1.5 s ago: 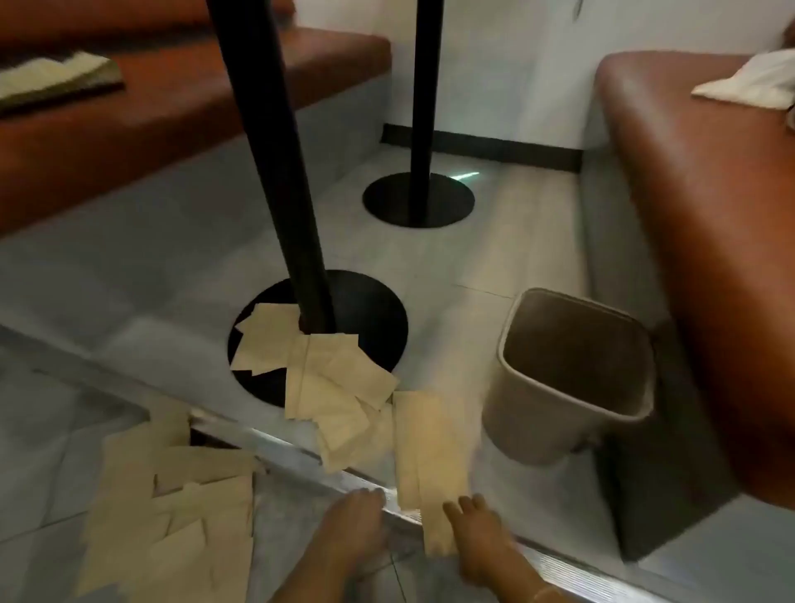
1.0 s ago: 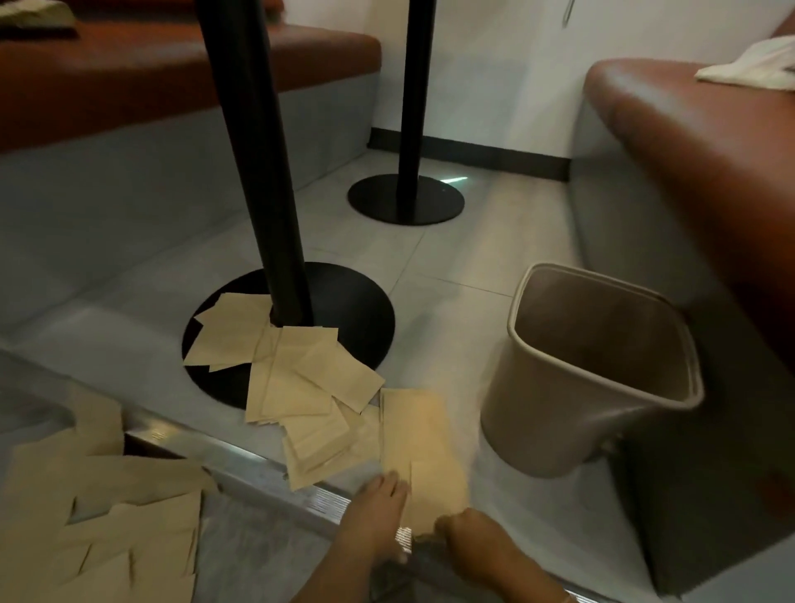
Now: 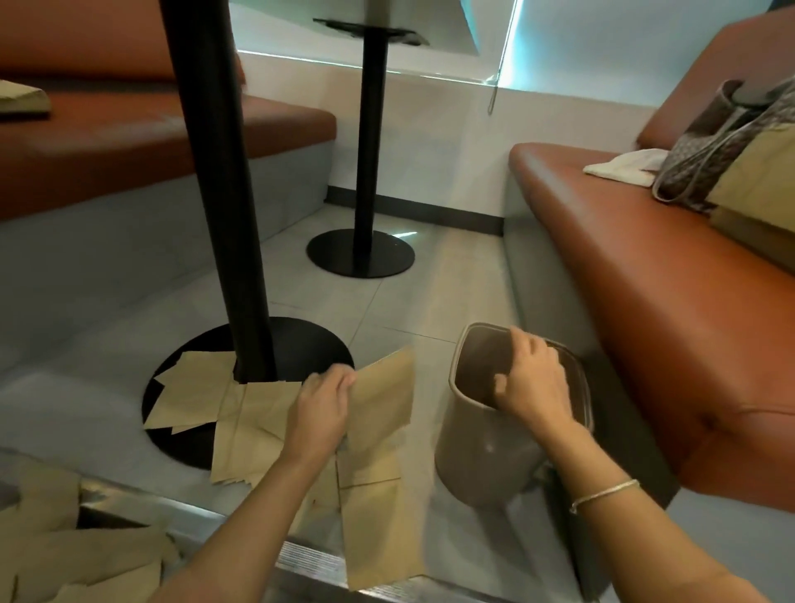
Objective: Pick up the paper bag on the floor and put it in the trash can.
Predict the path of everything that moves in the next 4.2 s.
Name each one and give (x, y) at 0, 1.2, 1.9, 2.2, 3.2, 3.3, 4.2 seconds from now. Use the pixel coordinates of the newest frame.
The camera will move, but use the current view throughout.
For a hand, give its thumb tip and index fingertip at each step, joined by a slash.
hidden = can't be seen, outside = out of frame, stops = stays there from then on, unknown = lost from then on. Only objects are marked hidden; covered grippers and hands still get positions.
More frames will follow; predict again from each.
brown paper bag: (379, 400) (494, 397) (494, 397) (494, 397) (494, 397) (494, 397) hidden
brown paper bag: (380, 528) (380, 528) (380, 528) (372, 490) (356, 491) (362, 482) (516, 339)
left hand: (346, 372)/(351, 376) (365, 460)/(361, 435) (355, 457)/(355, 442) (354, 431)/(353, 429) (353, 417)/(361, 417) (360, 419)/(364, 406) (496, 292)/(513, 273)
right hand: (498, 378)/(511, 329) (481, 326)/(482, 307) (395, 436)/(380, 416) (372, 428)/(364, 411) (364, 417)/(366, 416) (375, 401)/(375, 397) (544, 323)/(549, 304)

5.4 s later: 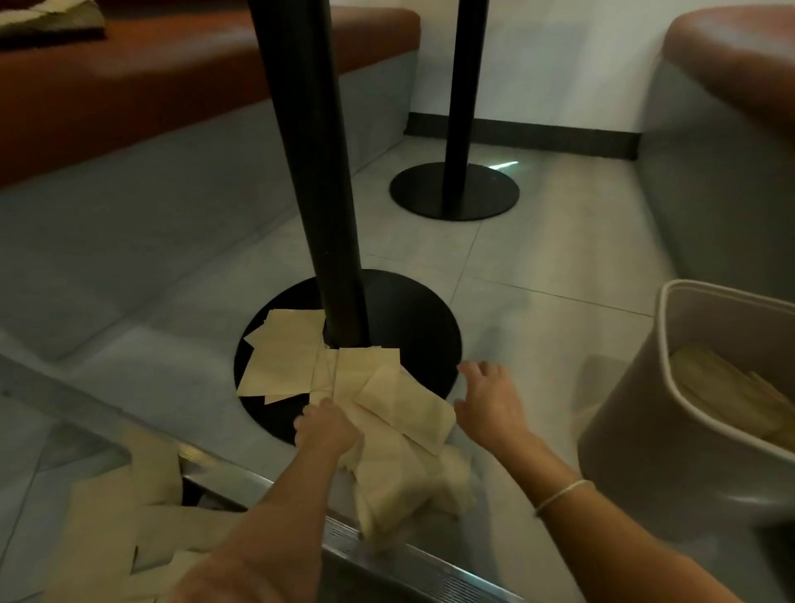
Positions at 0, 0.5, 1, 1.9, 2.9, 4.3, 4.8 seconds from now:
brown paper bag: (407, 405) (407, 405) (398, 384) outside hidden hidden hidden
brown paper bag: hidden hidden hidden (324, 430) (324, 427) (625, 237) hidden
brown paper bag: hidden hidden hidden hidden (375, 505) outside hidden
left hand: (361, 426)/(323, 407) (362, 430)/(332, 413) (362, 401)/(364, 387) unknown
right hand: (460, 389)/(459, 355) (423, 433)/(448, 403) (416, 433)/(426, 435) outside (372, 495)/(389, 474) outside unknown

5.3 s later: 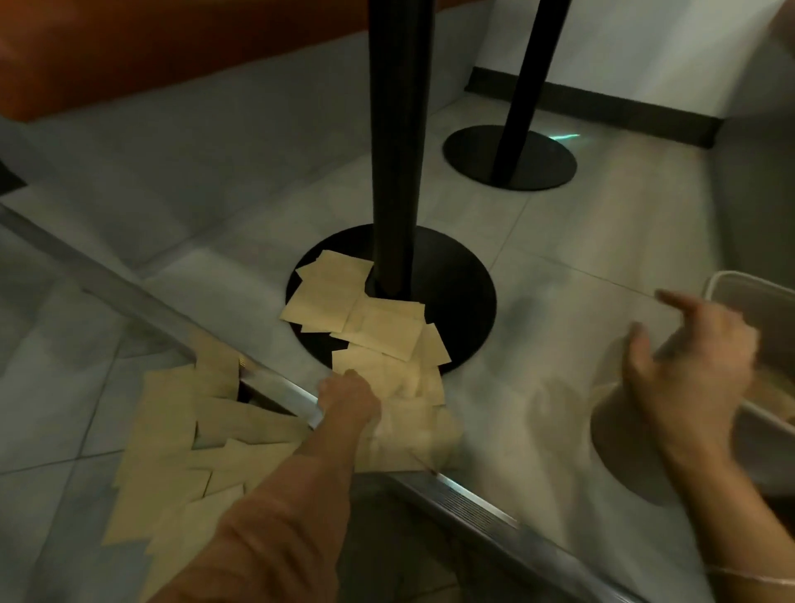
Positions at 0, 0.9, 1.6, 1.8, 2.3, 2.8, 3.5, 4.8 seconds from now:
brown paper bag: (360, 379) (341, 400) (413, 239) (601, 189) outside hidden hidden hidden
brown paper bag: (410, 435) (416, 438) outside outside hidden hidden hidden hidden
brown paper bag: (193, 535) (193, 535) (193, 535) (193, 535) (193, 535) (193, 535) (193, 535) (521, 266)
brown paper bag: hidden hidden hidden hidden hidden hidden (263, 518) (671, 266)
left hand: (375, 394)/(350, 383) (309, 403)/(300, 403) (396, 223)/(399, 226) (575, 147)/(595, 140) outside (453, 384)/(446, 366) (199, 533)/(186, 495) (496, 241)/(497, 231)
right hand: (629, 318)/(663, 288) (452, 409)/(456, 428) outside outside outside (708, 328)/(770, 272) (275, 534)/(278, 502) (776, 229)/(718, 178)

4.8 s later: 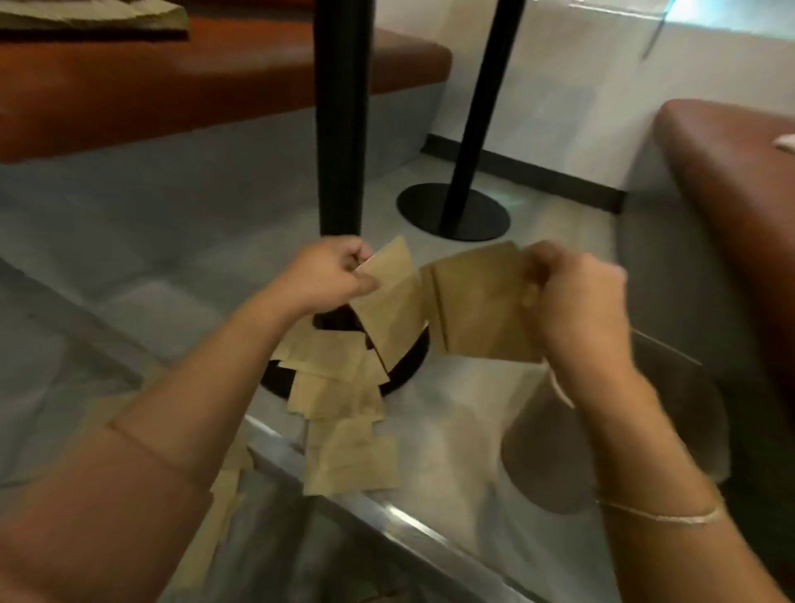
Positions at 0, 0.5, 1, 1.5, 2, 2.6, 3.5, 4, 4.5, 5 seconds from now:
brown paper bag: (391, 300) (631, 360) (593, 401) hidden hidden hidden hidden hidden hidden hidden
brown paper bag: (482, 302) (691, 405) hidden hidden hidden hidden hidden hidden hidden hidden
brown paper bag: hidden hidden (107, 530) (107, 530) (107, 530) (186, 473) (292, 352) (604, 263) (637, 375) hidden
brown paper bag: hidden (176, 524) (176, 524) (176, 524) (176, 524) (204, 541) (436, 331) (660, 387) hidden hidden
left hand: (384, 283)/(380, 275) (640, 321)/(636, 303) (576, 349)/(575, 340) (210, 420)/(207, 420) (148, 501)/(154, 481) (207, 485)/(213, 457) (312, 325)/(303, 314) (592, 226)/(589, 218) (632, 343)/(624, 331) (440, 330)/(440, 318)
right hand: (535, 281)/(509, 248) (696, 342)/(703, 317) (609, 317)/(613, 301) (281, 405)/(275, 400) (195, 522)/(205, 494) (236, 512)/(237, 514) (497, 302)/(479, 278) (700, 353)/(694, 314) (666, 327)/(679, 308) (506, 328)/(510, 314)

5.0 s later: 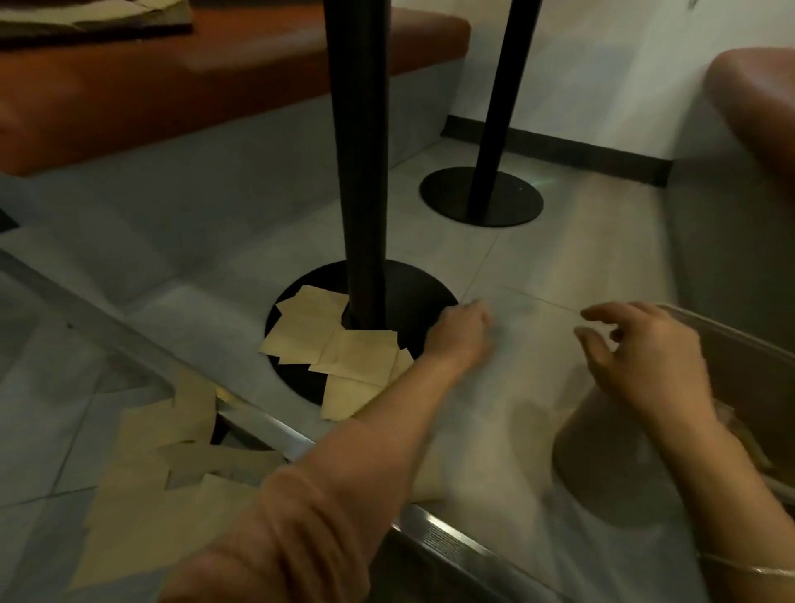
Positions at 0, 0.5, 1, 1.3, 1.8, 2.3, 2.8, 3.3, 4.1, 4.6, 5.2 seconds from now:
brown paper bag: (406, 472) (406, 472) (431, 467) (493, 383) (736, 358) hidden hidden hidden hidden hidden hidden
brown paper bag: (358, 354) (358, 354) (362, 354) (380, 339) (673, 238) hidden hidden hidden hidden hidden hidden
brown paper bag: (304, 324) (304, 324) (304, 324) (304, 324) (304, 324) (304, 324) (304, 324) (311, 319) (309, 318) (660, 202) hidden
brown paper bag: hidden hidden hidden hidden hidden hidden (338, 343) (325, 338) (420, 327) (775, 371) hidden
left hand: (489, 330)/(488, 317) (364, 385)/(369, 351) (379, 371)/(377, 360) (388, 328)/(384, 339) (648, 193)/(671, 182) (537, 295)/(544, 283) (317, 364)/(314, 325) (314, 365)/(321, 337) (333, 256)/(325, 278) (671, 87)/(662, 88) unknown
right hand: (576, 330)/(579, 312) (409, 472)/(433, 454) (432, 474)/(449, 474) (522, 398)/(518, 387) (790, 332)/outside (579, 281)/(604, 250) (342, 364)/(353, 348) (321, 346)/(315, 352) (456, 293)/(449, 298) outside (772, 342)/(762, 328)

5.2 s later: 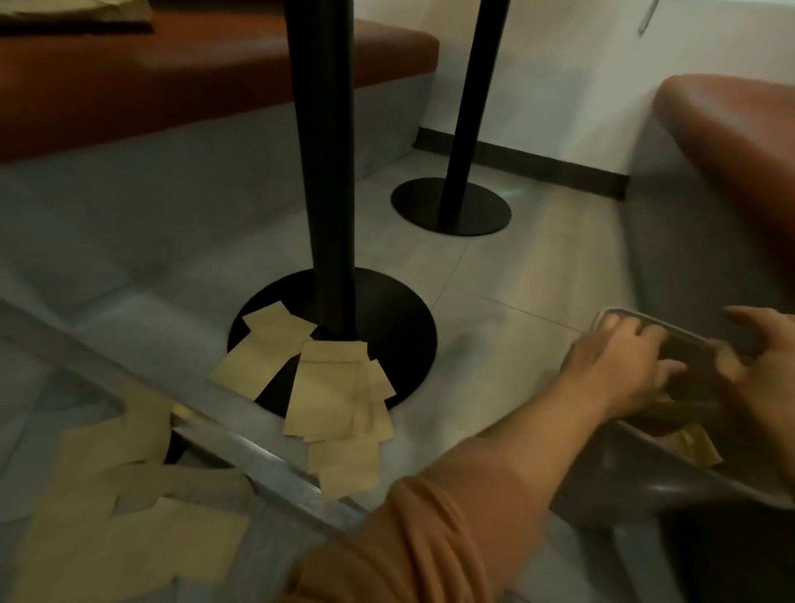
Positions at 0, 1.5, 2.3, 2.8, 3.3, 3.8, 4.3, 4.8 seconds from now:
brown paper bag: (325, 398) (303, 340) (617, 218) hidden hidden hidden hidden (655, 373)
brown paper bag: (338, 361) (423, 360) (656, 414) (656, 414) hidden hidden hidden hidden
brown paper bag: hidden hidden hidden (336, 386) (336, 386) (336, 386) (324, 396) (285, 321)
brown paper bag: hidden hidden hidden (379, 381) (379, 381) (379, 381) (370, 393) (430, 295)
right hand: (719, 342)/(710, 329) (468, 320)/(451, 307) (665, 336)/(727, 291) unknown

